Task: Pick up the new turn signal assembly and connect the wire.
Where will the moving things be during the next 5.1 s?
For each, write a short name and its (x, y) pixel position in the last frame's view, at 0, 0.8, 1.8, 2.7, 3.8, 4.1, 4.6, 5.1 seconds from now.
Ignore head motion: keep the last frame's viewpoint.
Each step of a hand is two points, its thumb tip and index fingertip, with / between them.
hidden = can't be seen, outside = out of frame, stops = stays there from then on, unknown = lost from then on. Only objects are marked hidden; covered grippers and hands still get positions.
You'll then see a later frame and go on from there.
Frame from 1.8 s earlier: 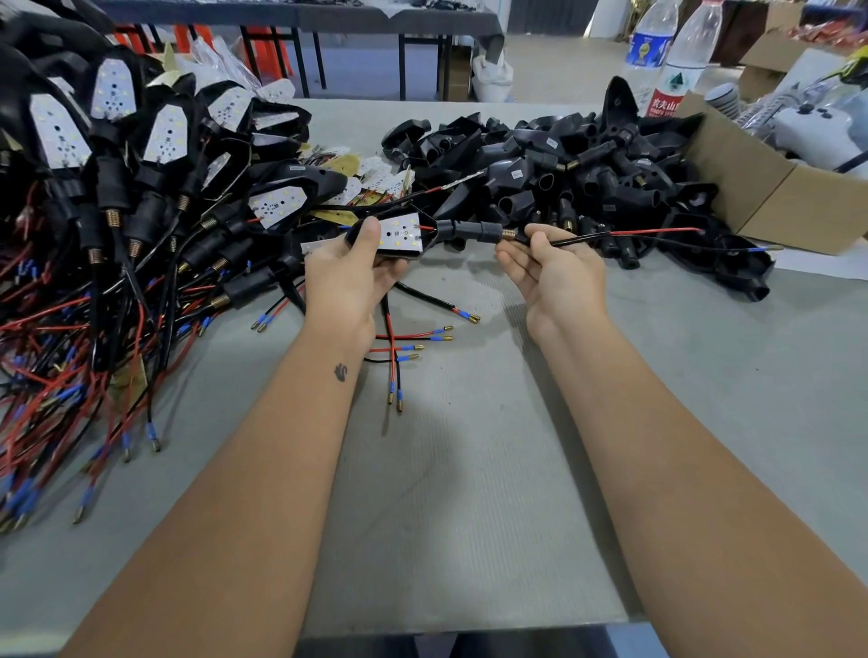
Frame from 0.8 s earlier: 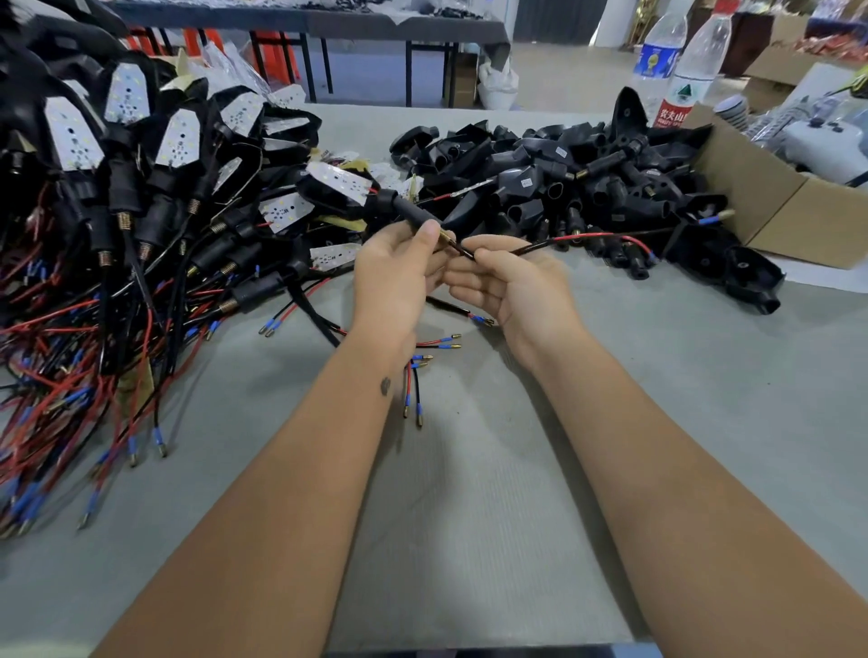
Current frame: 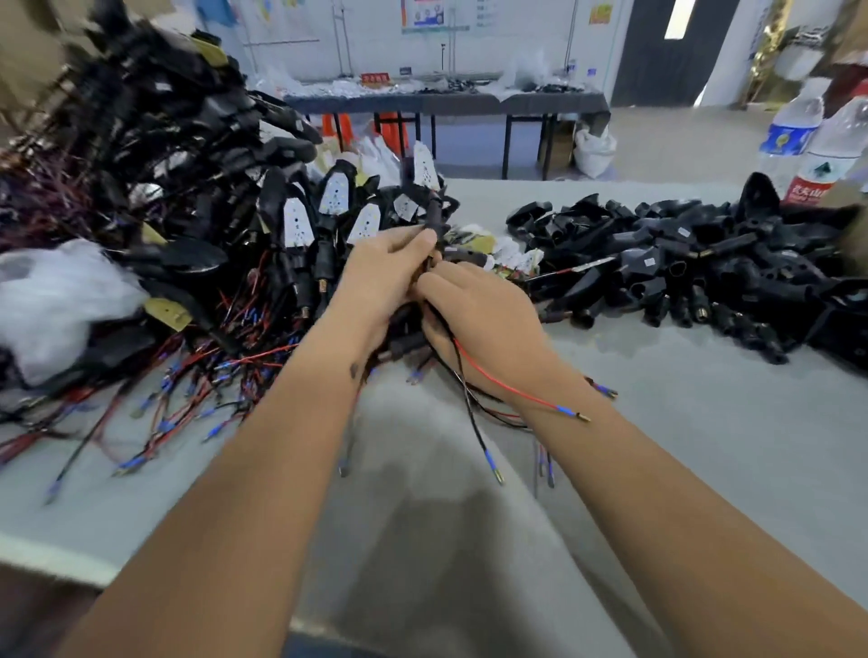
black turn signal assembly with stem and wires: (433, 201) (361, 190) (365, 204) stops
LED board with red and black cable: hidden hidden (565, 302) (618, 263) (623, 282) (635, 315) (633, 298) (692, 285)
left hand: (429, 238)/(438, 257) (361, 246)/(346, 212) (562, 339)/(573, 337) (645, 350)/(648, 367) (548, 303)/(563, 284) (527, 300)/(550, 290) (507, 264)/(516, 246) (520, 329)/(538, 313)
right hand: (433, 312)/(430, 305) (505, 332)/(487, 332) (598, 333)/(589, 358) (677, 306)/(671, 308) (667, 338)/(669, 343) (667, 351)/(670, 365) (668, 347)/(661, 356) (762, 301)/(756, 301)

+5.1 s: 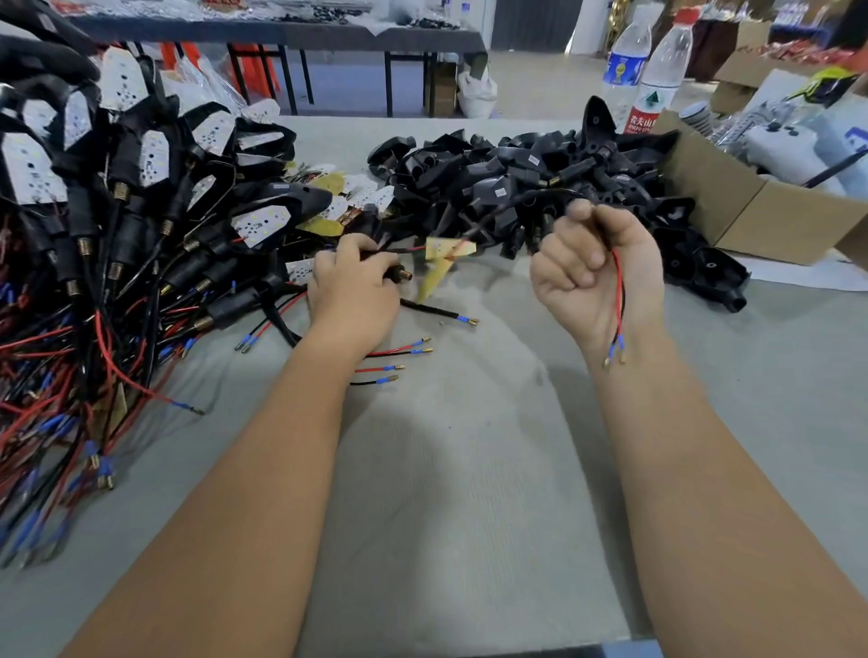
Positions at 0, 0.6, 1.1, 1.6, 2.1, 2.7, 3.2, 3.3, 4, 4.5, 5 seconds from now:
LED board with red and black cable: (522, 204) (554, 180) (527, 209) (545, 210) (567, 232) (556, 243) (547, 215) (546, 207) (538, 215) (541, 220) (516, 225)
black turn signal housing: hidden hidden hidden hidden hidden hidden hidden hidden (514, 249) (479, 261) (442, 259)
left hand: (375, 274)/(395, 255) (444, 239)/(481, 251) (446, 239)/(466, 255) (420, 257)/(437, 275) (441, 276)/(450, 288) (441, 275)/(451, 286) (430, 266)/(438, 284) (433, 268)/(440, 286) (423, 266)/(437, 283) (431, 256)/(449, 274) (435, 274)/(444, 267)
right hand: (585, 215)/(578, 215) (519, 210)/(511, 195) (533, 188)/(500, 195) (544, 192)/(533, 202) (599, 215)/(570, 220) (542, 269)/(544, 266) (509, 267)/(491, 204) (508, 255)/(497, 191) (498, 236)/(515, 237) (492, 252)/(502, 266) (457, 248)/(452, 246)

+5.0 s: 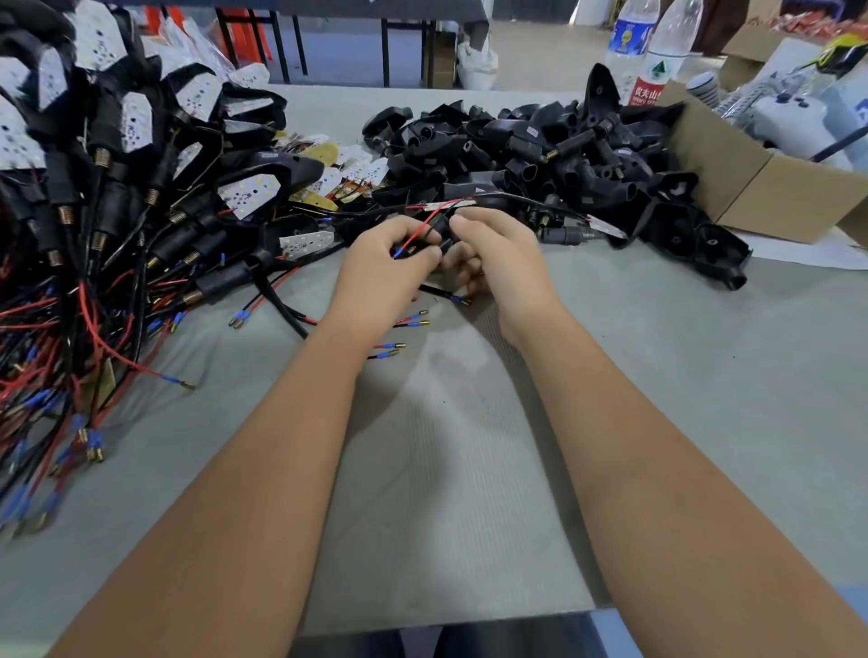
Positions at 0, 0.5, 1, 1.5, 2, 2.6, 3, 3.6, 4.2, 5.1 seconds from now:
LED board with red and black cable: (515, 198) (534, 175) (531, 184) (546, 199) (534, 202) (553, 202) (554, 215) (538, 221) (502, 211) (435, 214)
black turn signal housing: (439, 233) (392, 243) (371, 204) (429, 195) (400, 191) (428, 222) (442, 216) (459, 208) (441, 217) (440, 221)
left hand: (432, 249)/(441, 242) (375, 257)/(403, 214) (333, 194)/(337, 185) (401, 205)/(419, 222) (376, 205)/(393, 237) (417, 235)/(432, 219) (417, 235)/(431, 216) (430, 228)/(426, 210) (365, 201)/(391, 202) (386, 210)/(403, 214)
right hand: (455, 222)/(449, 220) (486, 197)/(479, 208) (470, 205)/(441, 205) (450, 213)/(441, 252) (429, 240)/(419, 246) (469, 221)/(463, 216) (461, 219)/(461, 215) (484, 203)/(448, 226) (526, 203)/(514, 208) (505, 216)/(491, 213)

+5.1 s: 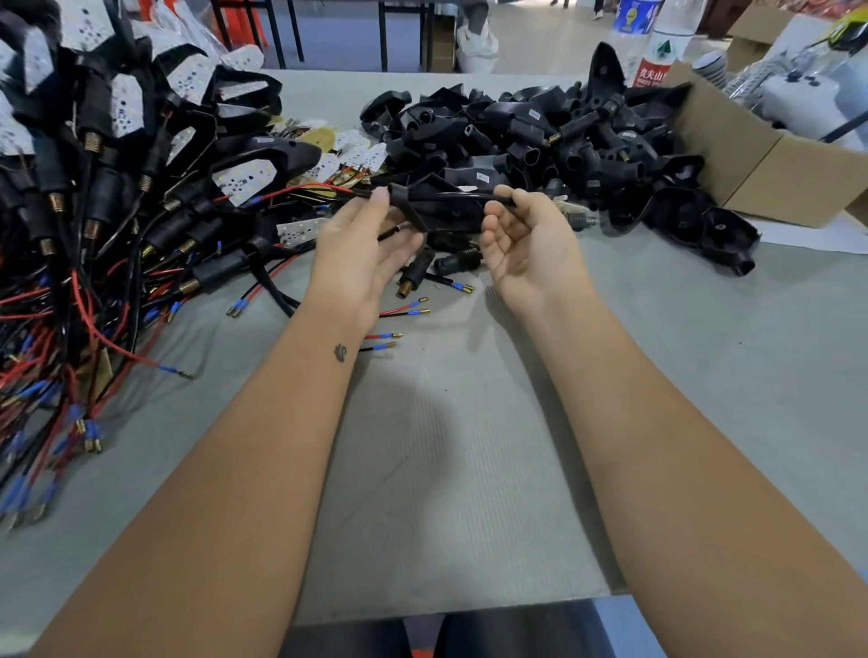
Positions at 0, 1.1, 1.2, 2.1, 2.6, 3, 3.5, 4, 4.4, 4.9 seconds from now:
LED board with red and black cable: (434, 197) (349, 198) (342, 191) (324, 182) (320, 180) (320, 179) (324, 169) (326, 159) (356, 142) (475, 161)
black turn signal housing: (439, 205) (425, 201) (436, 208) (448, 220) (448, 216) (448, 215) (443, 223) (449, 236) (410, 279) (445, 313)
left hand: (383, 194)/(401, 198) (351, 193)/(376, 192) (361, 186)/(387, 190) (390, 194)/(419, 199) (388, 195)/(413, 187) (386, 194)/(412, 186) (416, 217)/(418, 181) (399, 195)/(426, 180) (396, 207)/(428, 223) (454, 222)/(452, 212)
right hand: (506, 199)/(492, 195) (508, 209)/(503, 206) (502, 216)/(499, 215) (459, 210)/(464, 216) (454, 210)/(458, 238) (457, 206)/(469, 240) (450, 218)/(469, 251) (439, 226)/(479, 208) (427, 216)/(431, 205) (459, 192)/(445, 205)

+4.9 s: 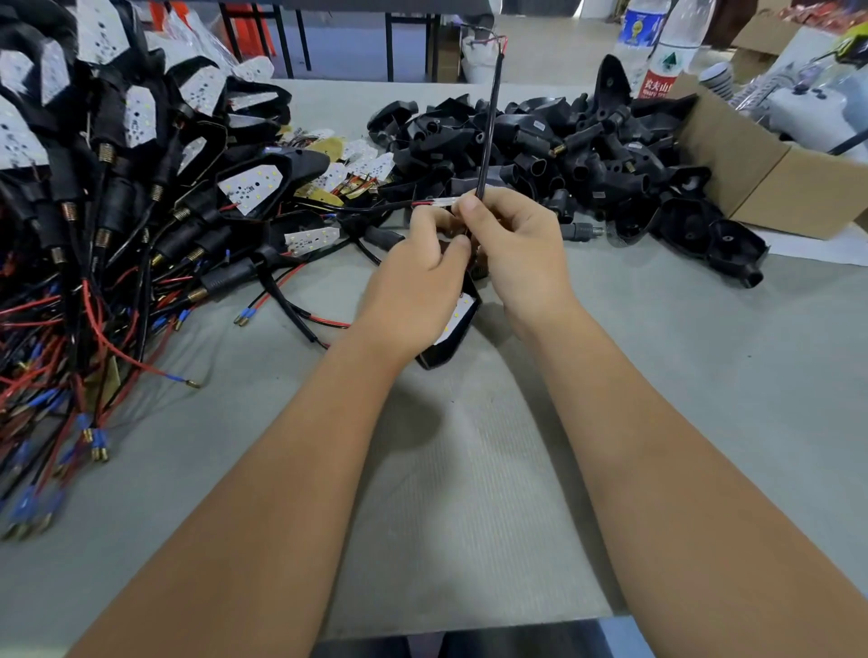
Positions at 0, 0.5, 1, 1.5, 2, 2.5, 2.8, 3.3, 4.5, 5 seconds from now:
LED board with red and black cable: (483, 174) (420, 211) (385, 231) (379, 294) (382, 330) (381, 338) (383, 345) (376, 345) stops
black turn signal housing: (452, 323) (477, 351) (510, 362) (524, 361) (463, 429) (463, 441) (462, 446) stops
black rubber stem with brass thread: (423, 284) (423, 284) (423, 284) (423, 284) (420, 279) (482, 199) (483, 197) (470, 214) (471, 216) (464, 221)
left hand: (462, 233)/(460, 223) (366, 189)/(410, 201) (313, 170)/(344, 174) (334, 207)/(364, 196) (371, 219)/(391, 218) (401, 212)/(416, 226) (416, 230)/(432, 236) (397, 212)/(410, 218) (421, 210)/(424, 210) (427, 220)/(434, 227)
right hand: (467, 203)/(452, 216) (431, 247)/(425, 265) (425, 275)/(422, 299) (430, 313)/(419, 330) (440, 283)/(410, 261) (465, 213)/(467, 197) (470, 208)/(472, 190) (456, 222)/(457, 213) (480, 207)/(461, 213) (448, 226)/(450, 217)

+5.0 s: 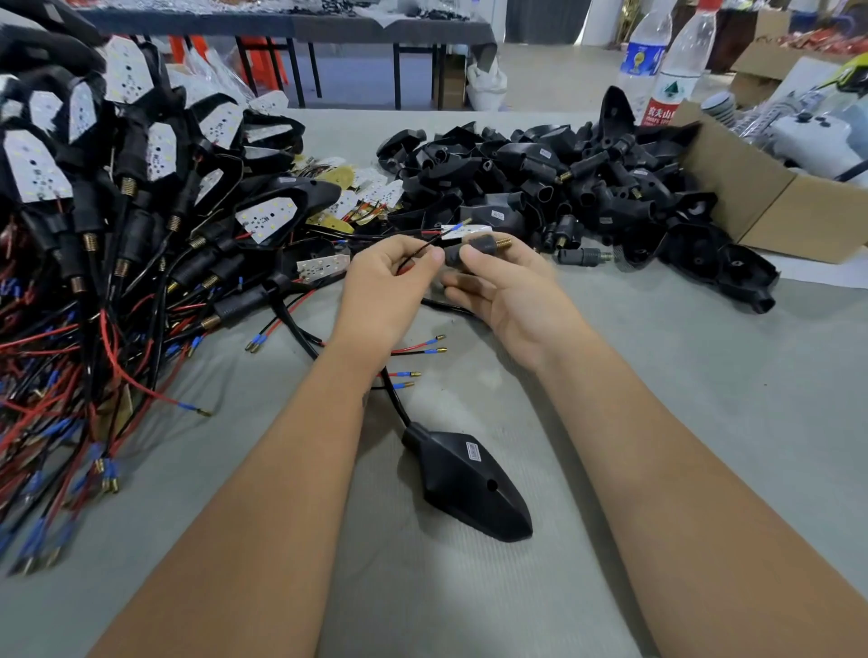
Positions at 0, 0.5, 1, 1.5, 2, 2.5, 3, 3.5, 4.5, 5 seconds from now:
LED board with red and black cable: (384, 372) (385, 379) (394, 363) (401, 370) (402, 341) (410, 337) (416, 348) (419, 342) (412, 346) (410, 346)
black rubber stem with brass thread: (473, 250) (456, 249) (444, 247) (449, 245) (457, 257) (461, 255) (464, 256) (474, 249) (467, 250) (465, 250)
left hand: (436, 248)/(443, 255) (426, 244)/(445, 258) (409, 239)/(430, 251) (415, 241)/(438, 252) (391, 212)/(407, 216) (381, 207)/(425, 231) (420, 258)/(433, 247) (420, 268)/(433, 266) (415, 250)/(426, 257) (419, 252)/(429, 264)
right hand: (458, 254)/(460, 245) (468, 247)/(461, 235) (509, 232)/(495, 235) (466, 241)/(480, 231) (477, 250)/(492, 247) (483, 251)/(496, 247) (486, 252)/(500, 247) (495, 249)/(506, 245) (489, 246)/(500, 244) (486, 247)/(499, 244)

